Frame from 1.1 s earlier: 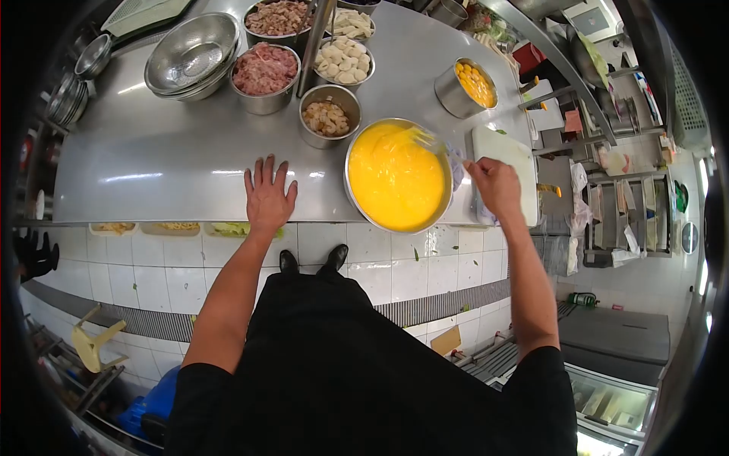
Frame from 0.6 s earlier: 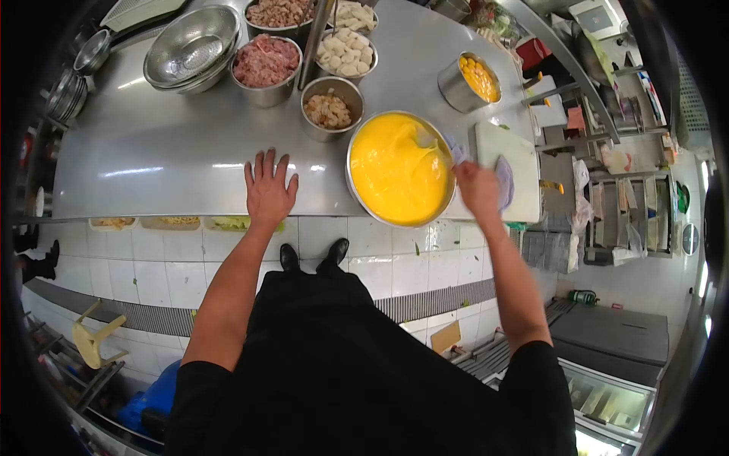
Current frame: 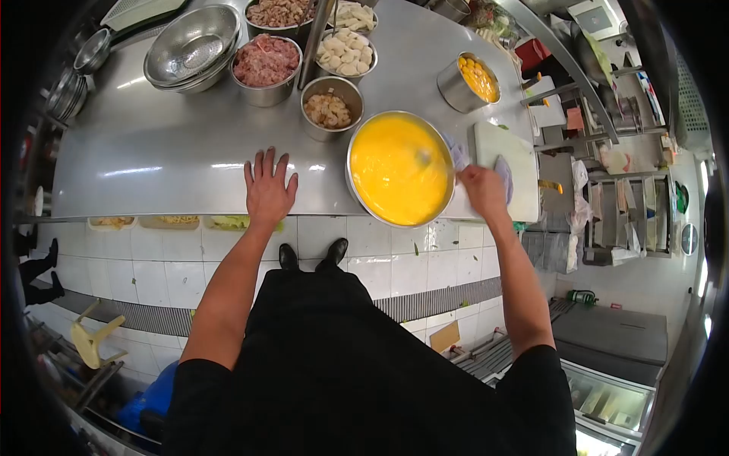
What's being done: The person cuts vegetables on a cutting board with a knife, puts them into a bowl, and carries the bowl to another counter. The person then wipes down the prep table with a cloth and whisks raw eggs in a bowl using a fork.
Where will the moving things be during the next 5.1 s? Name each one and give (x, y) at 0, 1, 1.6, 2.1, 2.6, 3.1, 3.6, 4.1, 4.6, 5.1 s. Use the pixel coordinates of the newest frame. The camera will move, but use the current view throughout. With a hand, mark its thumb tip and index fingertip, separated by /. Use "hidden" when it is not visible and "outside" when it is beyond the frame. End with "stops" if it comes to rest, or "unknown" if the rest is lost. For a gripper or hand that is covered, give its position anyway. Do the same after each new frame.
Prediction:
large metal fork: (439, 165) (426, 194) (426, 201) (427, 196) (427, 198) (454, 150) (438, 171) (444, 196) (423, 203) (481, 158)
right hand: (450, 188)/(452, 191) (440, 184)/(446, 189) (438, 195)/(444, 194) (437, 195)/(445, 199) (432, 189)/(441, 191) (474, 164)/(481, 170) (449, 187)/(454, 190) (452, 191)/(456, 192) (429, 198)/(435, 201) (505, 183)/(503, 184)

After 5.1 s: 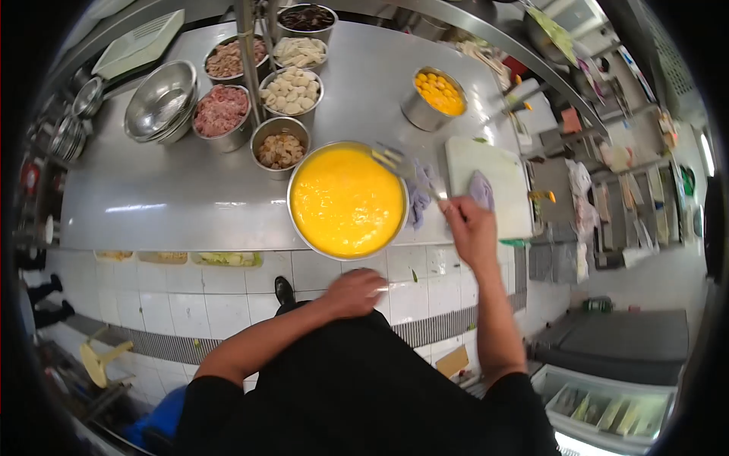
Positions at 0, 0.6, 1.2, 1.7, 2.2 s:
large metal fork: (415, 179) (417, 200) (403, 188) (369, 189) (381, 209)
crumpled blue-lavender cloth: (419, 196) (421, 198) (249, 300) (210, 201) (209, 198)
left hand: (379, 291)/(384, 282) (424, 223)/(427, 207) (242, 294)/(233, 285) (226, 215)/(212, 197) (223, 215)/(209, 198)
right hand: (444, 202)/(447, 203) (440, 217)/(434, 214) (425, 207)/(423, 206) (391, 189)/(398, 191) (385, 208)/(395, 209)

